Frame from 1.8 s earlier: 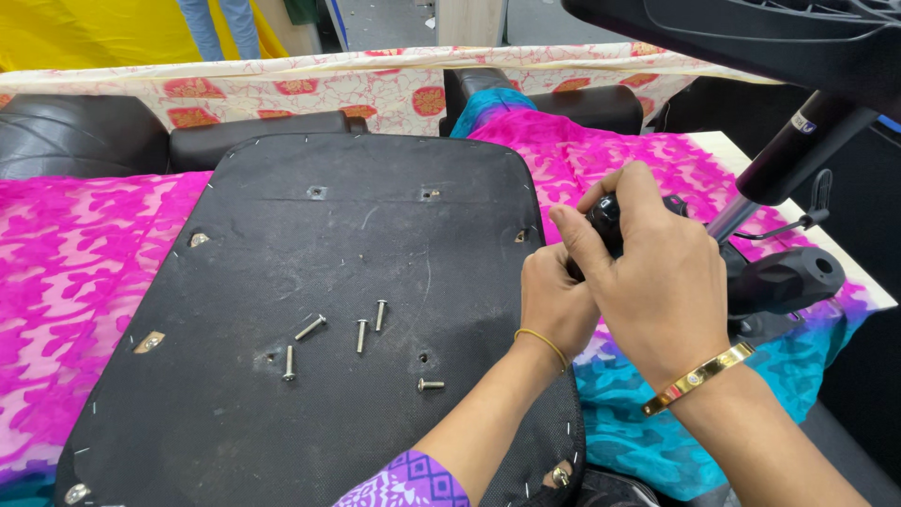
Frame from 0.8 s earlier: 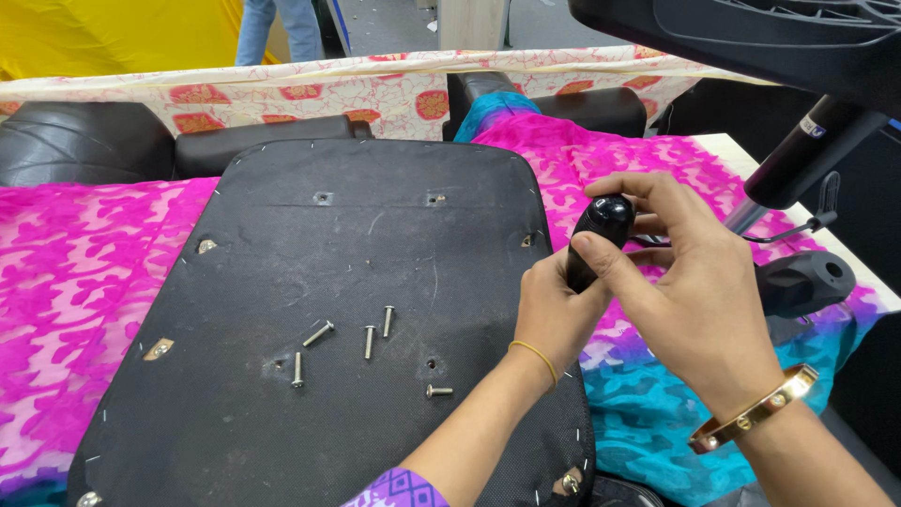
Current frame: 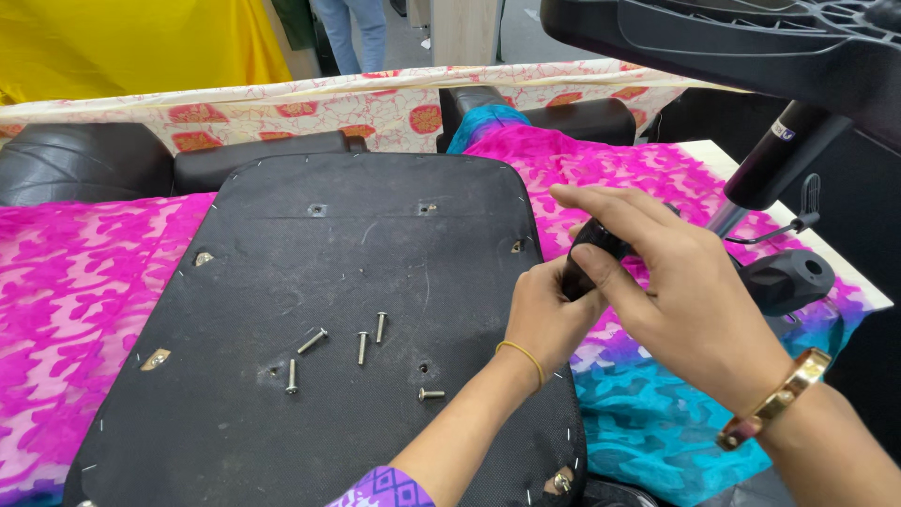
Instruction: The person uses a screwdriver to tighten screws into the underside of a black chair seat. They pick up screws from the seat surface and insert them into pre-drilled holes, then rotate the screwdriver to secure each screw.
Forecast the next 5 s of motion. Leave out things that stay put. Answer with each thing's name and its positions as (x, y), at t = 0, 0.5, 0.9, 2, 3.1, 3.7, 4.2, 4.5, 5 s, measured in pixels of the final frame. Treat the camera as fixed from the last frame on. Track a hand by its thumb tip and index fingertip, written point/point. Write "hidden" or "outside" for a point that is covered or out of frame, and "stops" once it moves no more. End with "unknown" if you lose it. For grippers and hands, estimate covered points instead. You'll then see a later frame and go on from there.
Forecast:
left hand: (610, 282)/(596, 295) (622, 271)/(602, 276) (626, 282)/(607, 288) (612, 293)/(587, 316) (601, 273)/(596, 280) (601, 287)/(588, 310) (603, 271)/(586, 268) (601, 278)/(592, 297) (616, 306)/(607, 303)
right hand: (579, 255)/(564, 192) (583, 260)/(574, 205) (577, 254)/(580, 208) (567, 258)/(598, 227) (566, 266)/(606, 227) (556, 260)/(600, 225) (563, 265)/(572, 207) (564, 266)/(577, 209) (579, 258)/(628, 222)

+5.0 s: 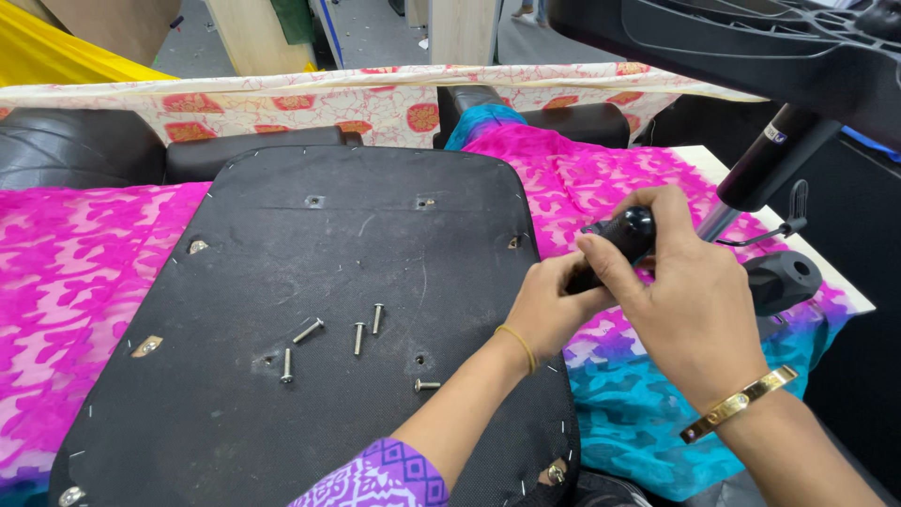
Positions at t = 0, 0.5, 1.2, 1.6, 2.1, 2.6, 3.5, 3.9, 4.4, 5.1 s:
black-handled screwdriver: (598, 259) (608, 284) (443, 321) (435, 317) (439, 312) (439, 321) (441, 328) (420, 328) (418, 327) (427, 321)
short silver screw: (427, 384) (427, 384) hidden hidden hidden hidden hidden hidden (391, 394) hidden
left hand: (619, 292)/(610, 290) (515, 411)/(503, 354) (446, 361)/(423, 335) (436, 356)/(419, 334) (423, 367)/(425, 336) (426, 371)/(429, 341) (423, 364)/(415, 345) (411, 376)/(407, 355) (408, 386)/(406, 371) (413, 381)/(403, 355)
right hand: (586, 240)/(635, 207) (636, 268)/(685, 257) (463, 387)/(458, 346) (454, 378)/(444, 347) (458, 375)/(445, 344) (465, 381)/(451, 351) (471, 389)/(454, 359) (457, 387)/(441, 361) stops

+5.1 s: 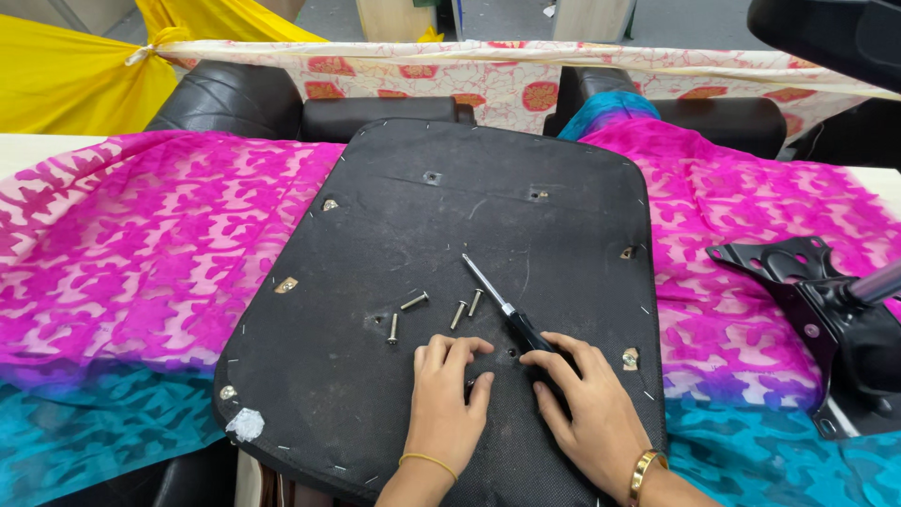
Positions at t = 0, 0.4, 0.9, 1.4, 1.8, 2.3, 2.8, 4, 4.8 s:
short silver screw: hidden hidden (483, 372) (498, 365) (493, 357) (507, 368) hidden hidden (503, 355)
left hand: (494, 376)/(488, 349) (479, 372)/(476, 367) (491, 351)/(481, 335) (511, 374)/(513, 358) (497, 355)/(501, 332) (515, 371)/(511, 355) (527, 369)/(516, 369) (519, 370)/(513, 367) (506, 359)/(510, 345)
right hand: (538, 389)/(529, 360) (537, 387)/(525, 353) (538, 388)/(529, 358) (540, 388)/(528, 352) (540, 391)/(531, 361) (541, 384)/(536, 348) (540, 384)/(535, 348) (541, 386)/(535, 349) (556, 370)/(562, 330)

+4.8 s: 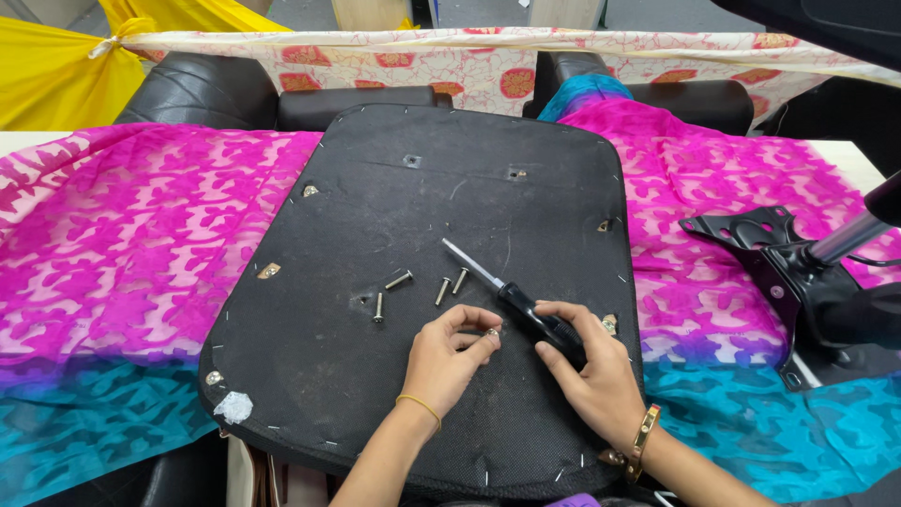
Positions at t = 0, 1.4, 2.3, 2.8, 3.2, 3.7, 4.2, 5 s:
black-handled screwdriver: (515, 299) (682, 280) (700, 250) (696, 185) (690, 181) (693, 179) (686, 181) (684, 179)
short silver screw: (491, 334) hidden (608, 216) (599, 219) hidden hidden hidden hidden
left hand: (494, 337)/(498, 324) (600, 215)/(602, 211) (609, 222)/(602, 212) (609, 219)/(605, 203) (604, 217)/(605, 205) (607, 220)/(603, 203) stops
right hand: (542, 344)/(547, 306) (698, 315)/(698, 302) (717, 270)/(755, 252) (708, 178)/(766, 127) (697, 171)/(748, 119) (706, 167)/(755, 114) (696, 173)/(744, 120) (687, 176)/(726, 119)

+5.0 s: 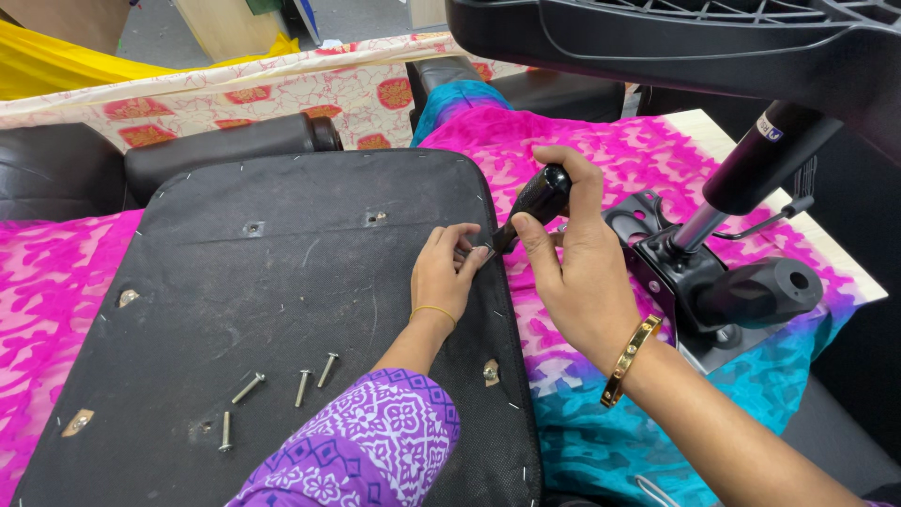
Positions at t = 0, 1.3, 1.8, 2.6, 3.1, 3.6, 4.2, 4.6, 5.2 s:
black-handled screwdriver: (517, 224) (531, 188) (518, 195) (510, 197) (485, 175) (481, 182) (501, 180) (492, 186) (487, 181)
left hand: (482, 253)/(476, 232) (473, 279)/(468, 248) stops
right hand: (519, 219)/(544, 153) (537, 163)/(585, 109) (511, 175)/(552, 118) (500, 174)/(530, 115) (459, 152)/(476, 88) (466, 136)/(467, 78) (498, 126)/(513, 80) (491, 143)/(506, 55) (492, 133)/(494, 88)

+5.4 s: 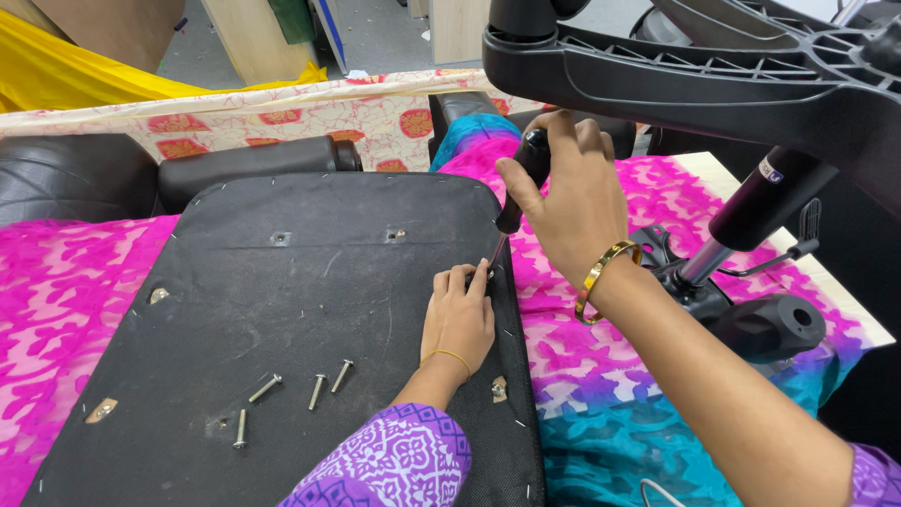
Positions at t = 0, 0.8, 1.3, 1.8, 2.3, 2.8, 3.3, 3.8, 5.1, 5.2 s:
black-handled screwdriver: (514, 204) (518, 201) (503, 216) (488, 229) (503, 225) (504, 229) (508, 230) stops
short silver screw: (490, 275) (491, 274) (486, 284) (481, 294) stops
left hand: (488, 299)/(483, 262) (495, 316)/(485, 271) (517, 370)/(509, 319) (501, 459)/(490, 391) stops
right hand: (505, 164)/(538, 129) (511, 153)/(538, 126) (512, 145)/(498, 131) (469, 157)/(494, 145) (502, 177)/(514, 129) (509, 181)/(516, 135) (515, 169)/(545, 150) (539, 167)/(529, 135) (529, 172)/(535, 143) (540, 174)/(537, 140)

